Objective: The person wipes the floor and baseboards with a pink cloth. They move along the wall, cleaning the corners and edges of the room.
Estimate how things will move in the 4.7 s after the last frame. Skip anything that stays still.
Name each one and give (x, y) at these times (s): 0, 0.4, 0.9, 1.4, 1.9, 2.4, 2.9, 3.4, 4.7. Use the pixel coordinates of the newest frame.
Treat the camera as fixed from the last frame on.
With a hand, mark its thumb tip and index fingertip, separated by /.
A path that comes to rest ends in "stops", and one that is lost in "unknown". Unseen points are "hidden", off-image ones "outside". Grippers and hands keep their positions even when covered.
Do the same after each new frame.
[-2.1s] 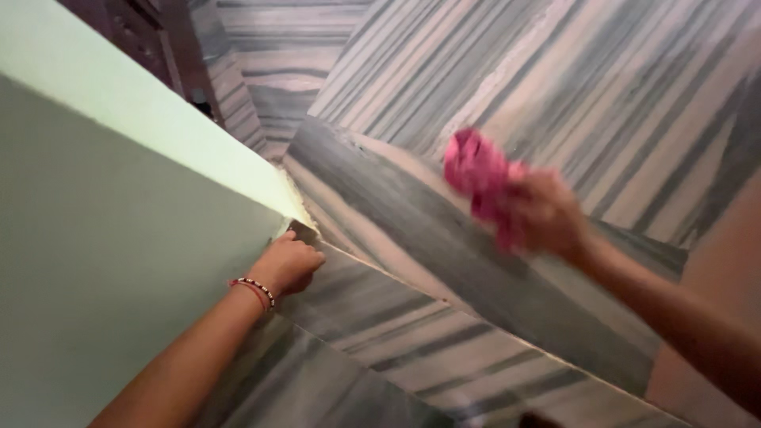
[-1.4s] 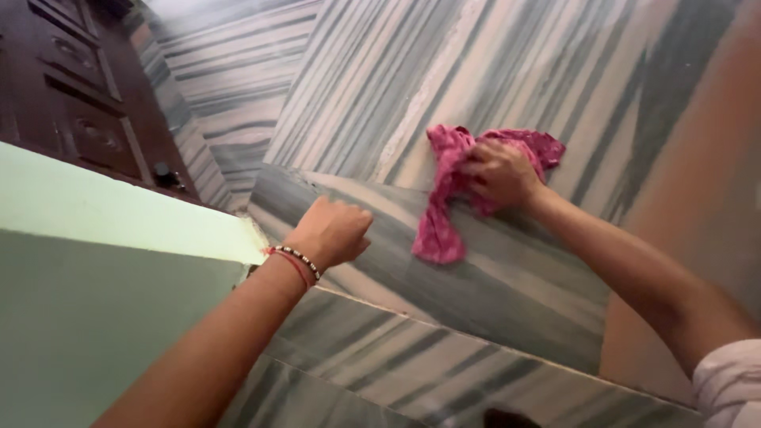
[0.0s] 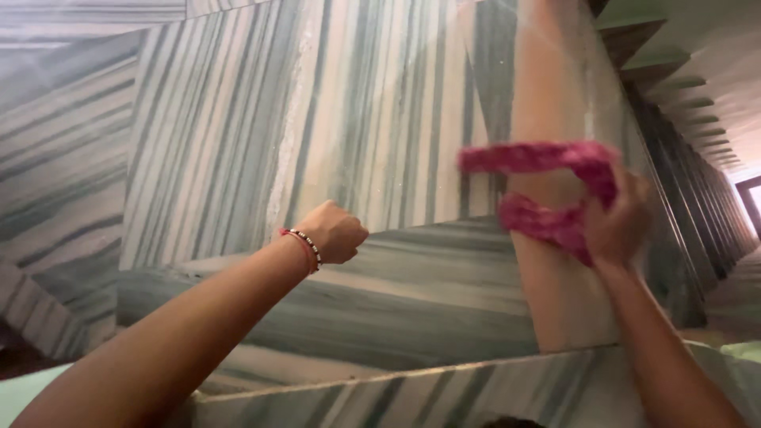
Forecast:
pink patterned cloth: (565, 188) (523, 197) (396, 153) (377, 191) (380, 206) (302, 173) (225, 262) (172, 339) (181, 309)
left hand: (350, 250)/(343, 245) (338, 243)/(334, 241) (339, 199)/(322, 165) (339, 207)/(326, 164) (357, 202)/(360, 177) (279, 144)/(302, 149) (177, 258)/(184, 244) (222, 367)/(222, 369) (223, 384)/(227, 390)
right hand: (595, 188)/(607, 163) (503, 215)/(509, 190) (408, 136)/(408, 122) (385, 169)/(384, 157) (378, 187)/(370, 175) (287, 206)/(279, 124) (206, 264)/(169, 237) (194, 356)/(152, 316) (142, 349)/(123, 337)

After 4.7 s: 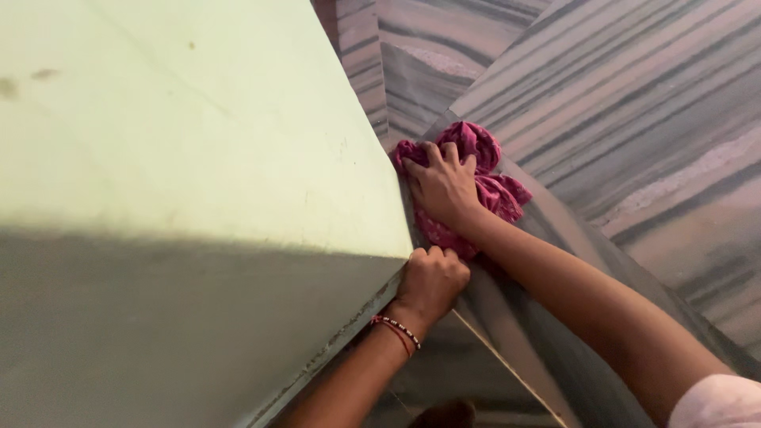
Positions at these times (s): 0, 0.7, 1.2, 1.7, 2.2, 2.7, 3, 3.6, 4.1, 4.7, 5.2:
pink patterned cloth: (464, 181) (468, 196) (497, 180) (469, 179) (468, 165) (449, 158) (447, 139) (489, 221) (609, 113) (555, 236) (622, 137)
left hand: (449, 271)/(447, 278) (454, 279)/(452, 286) (456, 270)/(445, 275) (453, 260)/(445, 255) (468, 258)/(466, 256) (466, 266)/(457, 265) (458, 269)/(455, 260) (440, 270)/(439, 261) (441, 264)/(442, 248) (443, 261)/(439, 243) (443, 261)/(439, 240)
right hand: (413, 184)/(407, 162) (418, 235)/(419, 212) (496, 130)/(480, 119) (436, 223)/(428, 175) (438, 172)/(421, 156) (421, 209)/(403, 180) (433, 182)/(425, 145) (493, 264)/(468, 227) (592, 143)/(582, 106) (569, 275)/(538, 255) (624, 171)/(605, 141)

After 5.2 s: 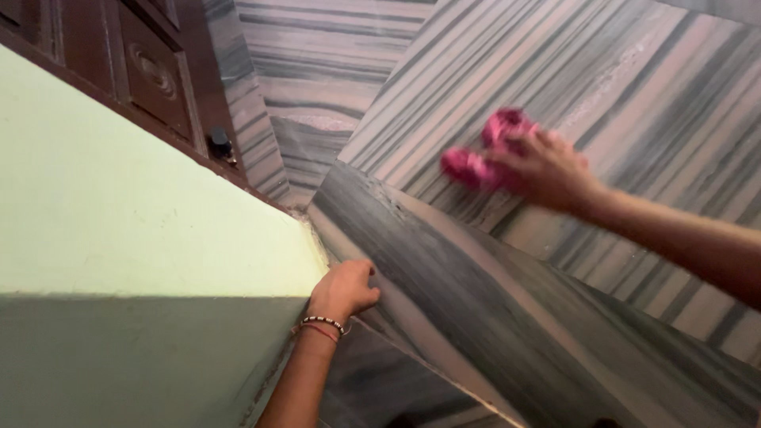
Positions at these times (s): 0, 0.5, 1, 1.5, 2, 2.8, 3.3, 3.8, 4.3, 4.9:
pink patterned cloth: (497, 152) (530, 189) (585, 182) (600, 234) (621, 247) (680, 162) (674, 299) (674, 132) (637, 221) (702, 325)
left hand: (374, 289)/(370, 271) (377, 287)/(371, 271) (402, 276)/(400, 275) (550, 239)/(566, 203) (511, 263)/(499, 224) (511, 262)/(500, 221) (516, 263)/(503, 222) (510, 258)/(498, 218) stops
right hand: (507, 179)/(484, 158) (552, 222)/(525, 201) (618, 223)/(565, 202) (597, 269)/(577, 241) (630, 303)/(616, 273) (678, 196)/(660, 179) (710, 355)/(688, 340) (660, 163)/(652, 145) (627, 256)/(609, 239) (722, 376)/(698, 360)

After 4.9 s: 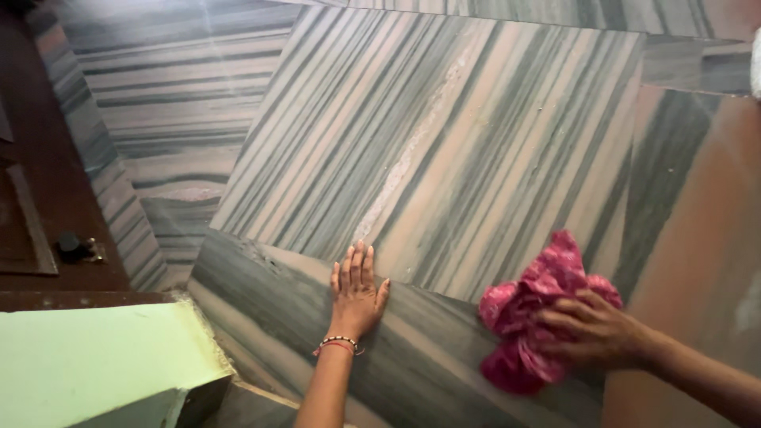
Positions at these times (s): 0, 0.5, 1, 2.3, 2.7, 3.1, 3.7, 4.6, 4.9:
pink patterned cloth: (541, 311) (546, 181) (689, 263) (250, 251) (266, 282) (268, 281) (235, 268) (218, 265) (242, 314)
left hand: (388, 281)/(368, 247) (387, 283)/(368, 249) (392, 283)/(372, 248) (271, 341)/(269, 335) (300, 346)/(301, 351) (296, 359)/(296, 359) (292, 370)/(291, 369) (262, 374)/(260, 377) (288, 364)/(279, 368)
right hand: (562, 353)/(538, 344) (544, 196)/(558, 171) (644, 253)/(708, 230) (279, 279)/(236, 247) (279, 331)/(247, 311) (265, 323)/(242, 306) (223, 288)/(197, 279) (222, 297)/(194, 287) (218, 310)/(201, 286)

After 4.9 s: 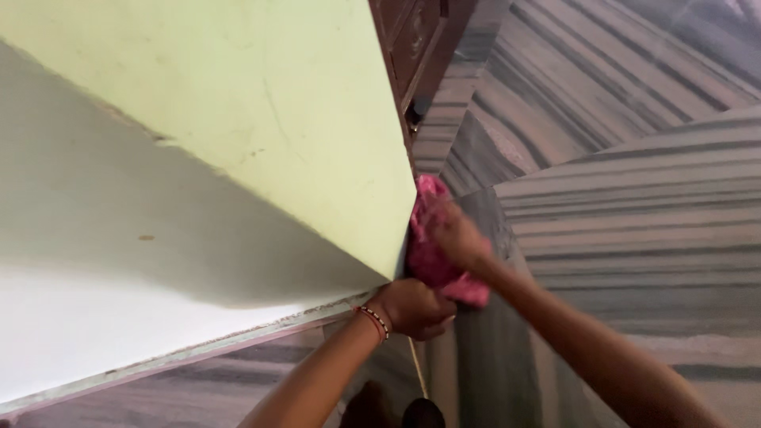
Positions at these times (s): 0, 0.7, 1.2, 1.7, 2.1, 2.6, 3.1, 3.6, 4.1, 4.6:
pink patterned cloth: (440, 244) (447, 232) (487, 208) (464, 217) (460, 223) (436, 255) (296, 338) (256, 363) (203, 391) (222, 383)
left hand: (444, 324)/(433, 317) (444, 329)/(431, 326) (449, 325)/(432, 323) (446, 329)/(432, 328) (448, 327)/(435, 324) (443, 345)/(447, 338) (290, 354)/(292, 323) (167, 380)/(130, 396) (111, 396)/(112, 409) (192, 348)/(151, 358)
right hand: (430, 223)/(434, 192) (435, 217)/(428, 194) (477, 206)/(467, 173) (462, 232)/(461, 213) (445, 261)/(445, 240) (435, 298)/(417, 259) (309, 399)/(281, 339) (353, 347)/(310, 335) (281, 402)/(235, 365) (262, 394)/(199, 374)

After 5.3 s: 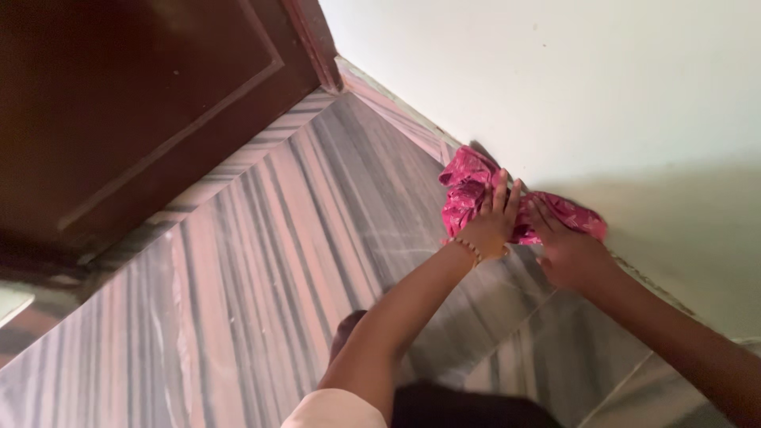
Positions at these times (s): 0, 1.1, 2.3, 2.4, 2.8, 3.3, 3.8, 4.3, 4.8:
pink patterned cloth: (499, 204) (367, 78) (445, 146) (421, 131) (387, 89) (394, 128) (455, 183) (488, 197) (514, 208)
left hand: (507, 247)/(515, 185) (364, 76)/(345, 53) (379, 84)/(371, 75) (372, 76)/(354, 69) (368, 69)/(368, 53) (381, 100)/(381, 100) (451, 171)/(450, 171) (471, 187)/(471, 159) (517, 208)/(523, 186)
right hand: (539, 263)/(530, 202) (381, 137)/(383, 103) (498, 205)/(515, 179) (478, 178)/(479, 156) (397, 92)/(389, 79) (408, 139)/(402, 120) (487, 214)/(479, 186) (523, 220)/(518, 189) (539, 234)/(542, 211)

